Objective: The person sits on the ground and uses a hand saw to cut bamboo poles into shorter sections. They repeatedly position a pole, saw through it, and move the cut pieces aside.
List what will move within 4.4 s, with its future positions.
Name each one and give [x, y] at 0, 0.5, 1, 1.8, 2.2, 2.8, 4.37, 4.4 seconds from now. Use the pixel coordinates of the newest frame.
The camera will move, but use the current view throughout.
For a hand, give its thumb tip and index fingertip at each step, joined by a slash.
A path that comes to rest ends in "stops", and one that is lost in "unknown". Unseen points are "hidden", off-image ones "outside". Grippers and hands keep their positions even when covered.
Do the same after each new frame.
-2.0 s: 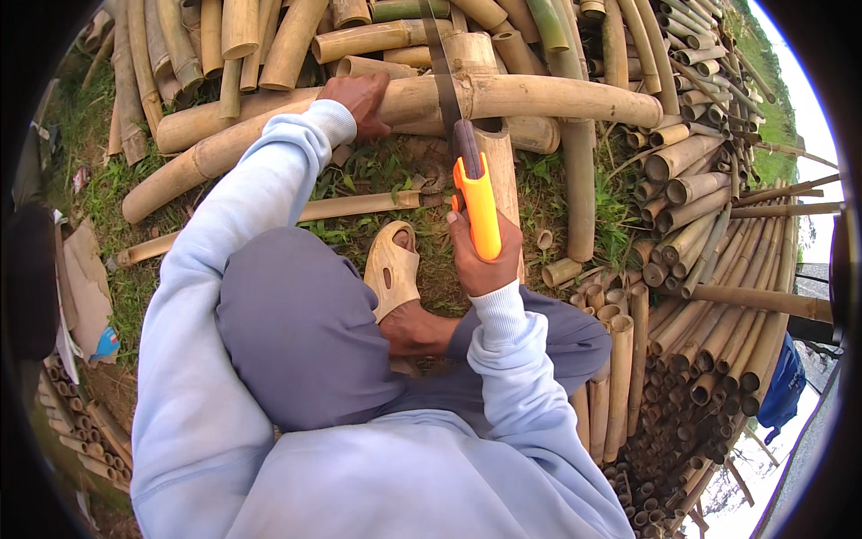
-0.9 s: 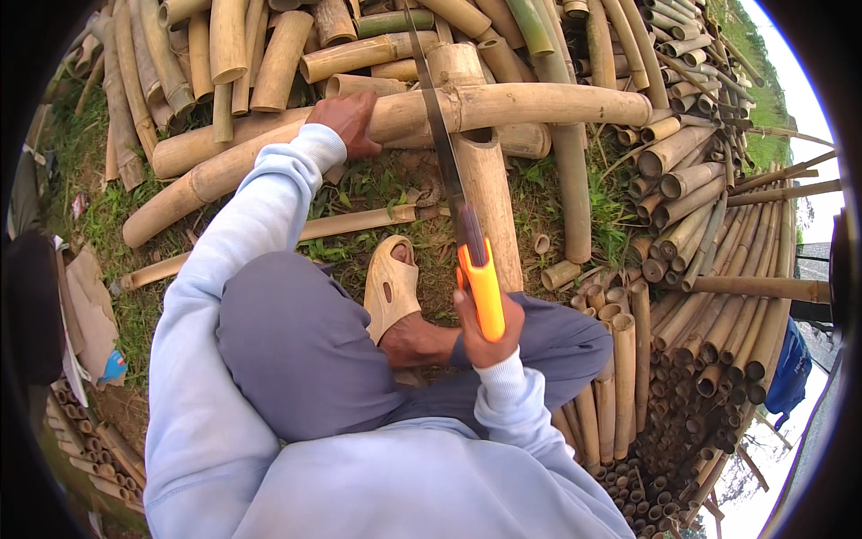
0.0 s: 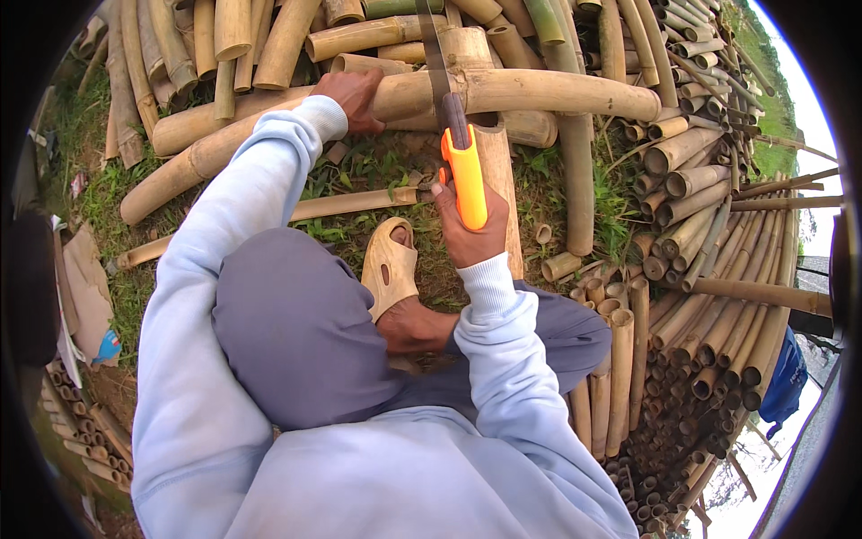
hand saw with orange handle: [450, 102] [454, 102] [454, 102] [461, 229] [462, 236] [458, 201] [451, 129] [449, 138]
right hand: [442, 190]/[449, 196] [444, 190]/[451, 199] [443, 190]/[449, 199] [464, 319]/[468, 309] [470, 347]/[478, 321] [466, 298]/[469, 277] [447, 238]/[454, 245] [443, 233]/[450, 242]

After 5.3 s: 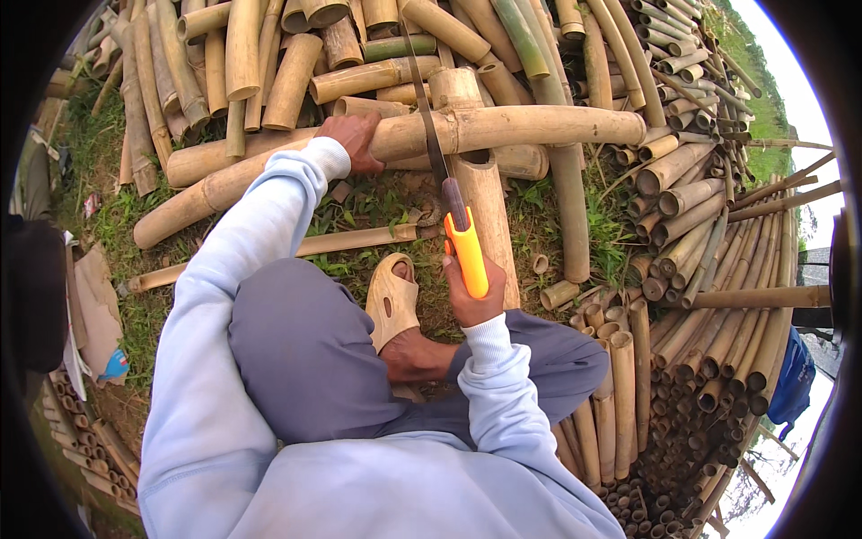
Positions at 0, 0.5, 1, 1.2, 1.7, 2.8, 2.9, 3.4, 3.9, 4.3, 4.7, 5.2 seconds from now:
hand saw with orange handle: [444, 175] [449, 192] [553, 253] [521, 251] [491, 235] [451, 208] [449, 210] [447, 222] [447, 244] [440, 187] [432, 158] [437, 153]
long tan bamboo pole: [391, 137] [388, 137] [389, 149] [390, 161] [386, 141] stops
left hand: [375, 162]/[367, 124] [376, 163]/[369, 125] [378, 178]/[372, 136] [378, 187]/[375, 132] [369, 166]/[366, 130] [375, 168]/[369, 133] [374, 168]/[368, 132] [372, 167]/[364, 132] [369, 169]/[363, 135] [373, 166]/[363, 131] stops
right hand: [445, 257]/[451, 262] [455, 285]/[459, 285] [522, 405]/[526, 400] [512, 398]/[521, 384] [494, 360]/[502, 342] [459, 310]/[464, 304] [456, 309]/[461, 305] [452, 321]/[456, 311] [455, 341]/[459, 320] [443, 286]/[446, 283] [434, 248]/[437, 249] [438, 234]/[442, 235]

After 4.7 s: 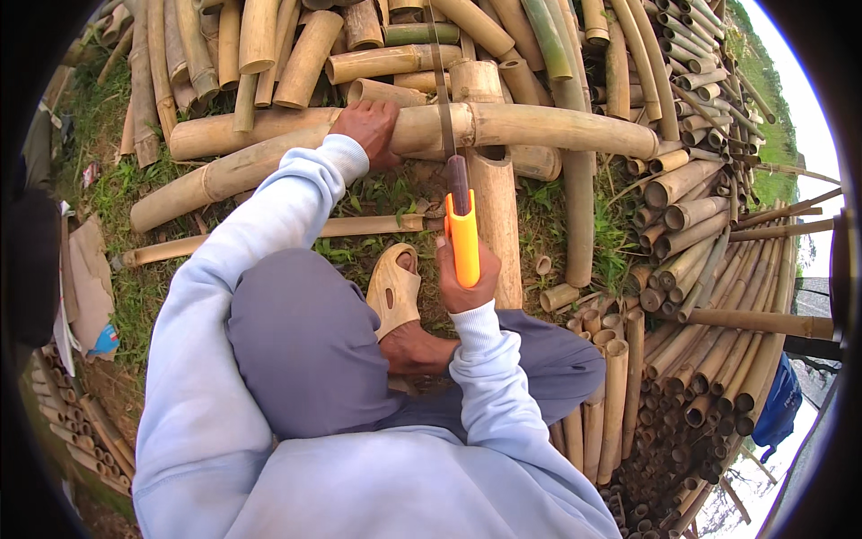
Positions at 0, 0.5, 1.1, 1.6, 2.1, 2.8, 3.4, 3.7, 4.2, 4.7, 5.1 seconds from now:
hand saw with orange handle: [451, 151] [457, 146] [460, 175] [458, 186] [462, 238] [463, 204] [463, 227] [463, 239] [647, 298] [647, 267] [659, 293]
long tan bamboo pole: [400, 129] [401, 129] [395, 130] [398, 129] [397, 128] [406, 128] [401, 124] [407, 125] [418, 121] [400, 130] [414, 117]
left hand: [391, 156]/[385, 119] [391, 154]/[384, 118] [385, 153]/[381, 118] [387, 142]/[380, 110] [386, 150]/[375, 117] [388, 156]/[383, 120] [385, 151]/[379, 113] [393, 148]/[382, 113] [383, 150]/[380, 109] [372, 157]/[369, 117] [387, 145]/[383, 101]
right hand: [445, 243]/[448, 244] [450, 229]/[454, 230] [454, 271]/[458, 261] [454, 280]/[458, 282] [463, 338]/[468, 322] [461, 302]/[463, 295] [461, 329]/[467, 322] [460, 336]/[466, 337] [588, 356]/[585, 359] [616, 303]/[612, 314] [619, 331]/[613, 341]

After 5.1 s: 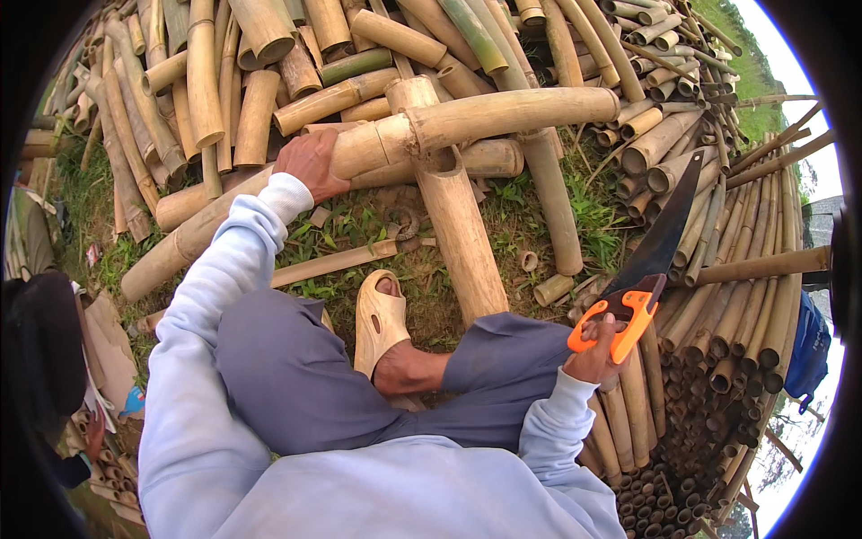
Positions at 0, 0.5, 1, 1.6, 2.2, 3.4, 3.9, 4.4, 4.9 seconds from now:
hand saw with orange handle: [646, 263] [615, 242] [608, 231] [623, 242] [567, 213] [509, 216] [477, 225] [437, 222] [441, 253]
long tan bamboo pole: [362, 147] [368, 159] [363, 157] [365, 150] [367, 162] stops
left hand: [343, 179]/[331, 139] [347, 194]/[346, 154] [351, 191]/[337, 143] [349, 185]/[341, 139] [356, 190]/[348, 155] [344, 194]/[342, 144] [345, 204]/[347, 156] [346, 194]/[337, 151] [345, 194]/[337, 153]
right hand: [611, 312]/[606, 324] [579, 281]/[576, 290] [569, 291]/[568, 298] [582, 323]/[576, 328] [547, 334]/[541, 338] [513, 350]/[514, 365] [487, 360]/[491, 351] [456, 322]/[461, 302] [462, 346]/[464, 328]

